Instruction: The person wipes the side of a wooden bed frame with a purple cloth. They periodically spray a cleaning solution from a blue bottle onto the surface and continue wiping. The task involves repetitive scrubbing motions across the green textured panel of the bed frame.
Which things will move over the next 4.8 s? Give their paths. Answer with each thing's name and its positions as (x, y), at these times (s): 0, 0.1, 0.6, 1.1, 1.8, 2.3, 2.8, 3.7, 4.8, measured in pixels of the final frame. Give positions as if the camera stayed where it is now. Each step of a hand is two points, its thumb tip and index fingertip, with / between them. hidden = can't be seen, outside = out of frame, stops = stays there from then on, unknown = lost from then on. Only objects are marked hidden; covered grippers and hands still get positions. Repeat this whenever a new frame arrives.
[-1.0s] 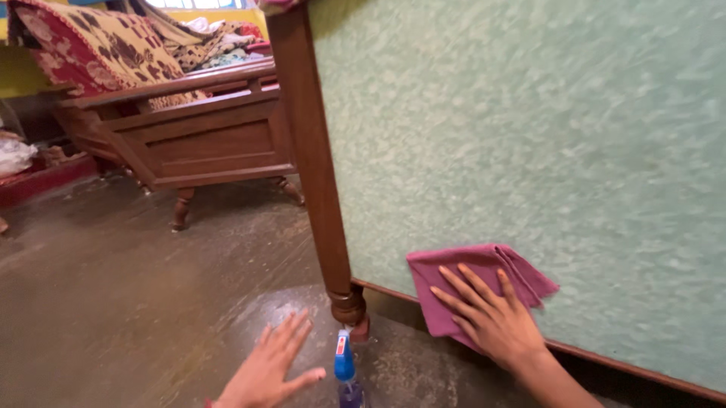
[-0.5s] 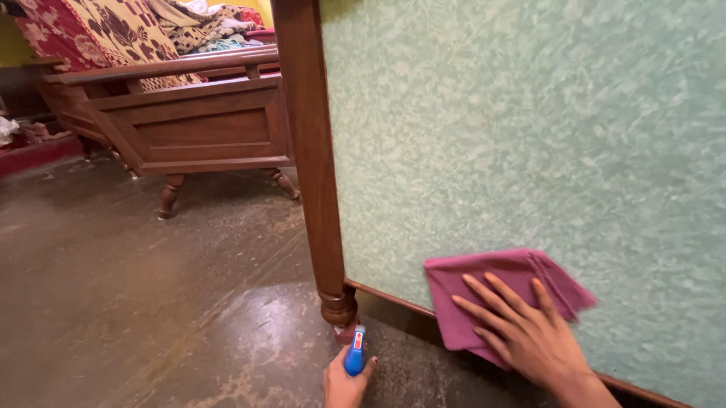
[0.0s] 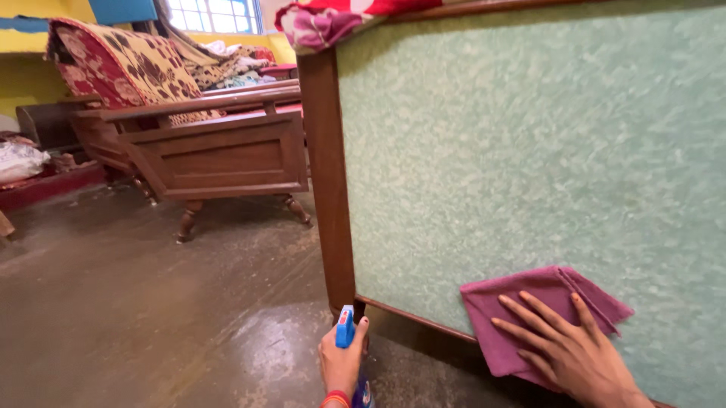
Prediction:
purple cloth: (539, 321) (544, 319) (556, 328) (426, 252) (451, 307) (598, 231) (458, 263) outside outside
blue spray bottle: (352, 360) (341, 359) (329, 363) (331, 356) (342, 381) (333, 374) stops
left hand: (363, 320)/(358, 336) (355, 315)/(347, 339) (340, 315)/(339, 340) (343, 323)/(333, 323) (362, 367)/(339, 350) (365, 321)/(342, 292) (402, 259)/(380, 231) (469, 169)/(436, 134) (628, 159)/(596, 106)
right hand: (522, 351)/(490, 313) (527, 354)/(492, 316) (530, 360)/(500, 321) (397, 275)/(388, 240) (442, 344)/(418, 312) (547, 272)/(540, 220) (421, 290)/(412, 251) outside outside

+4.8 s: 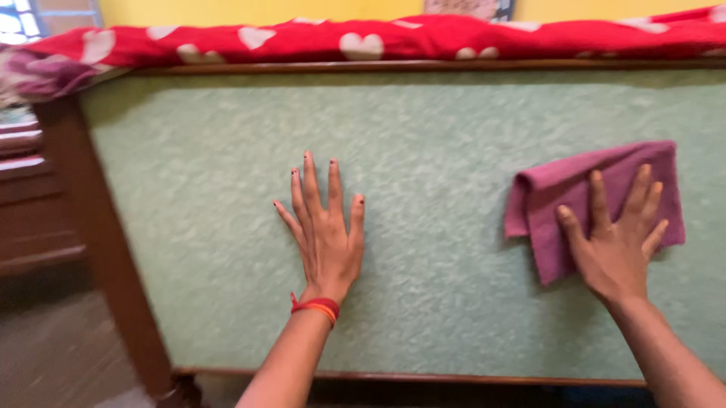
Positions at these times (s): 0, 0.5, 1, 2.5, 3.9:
purple cloth: (596, 206) (623, 157) outside (408, 352) (454, 238)
left hand: (361, 200)/(335, 160) (658, 161)/(662, 111) outside (403, 360)/(403, 330) (443, 244)/(437, 214)
right hand: (557, 215)/(595, 168) (580, 193)/(602, 136) outside (407, 374)/(410, 341) (451, 252)/(446, 220)

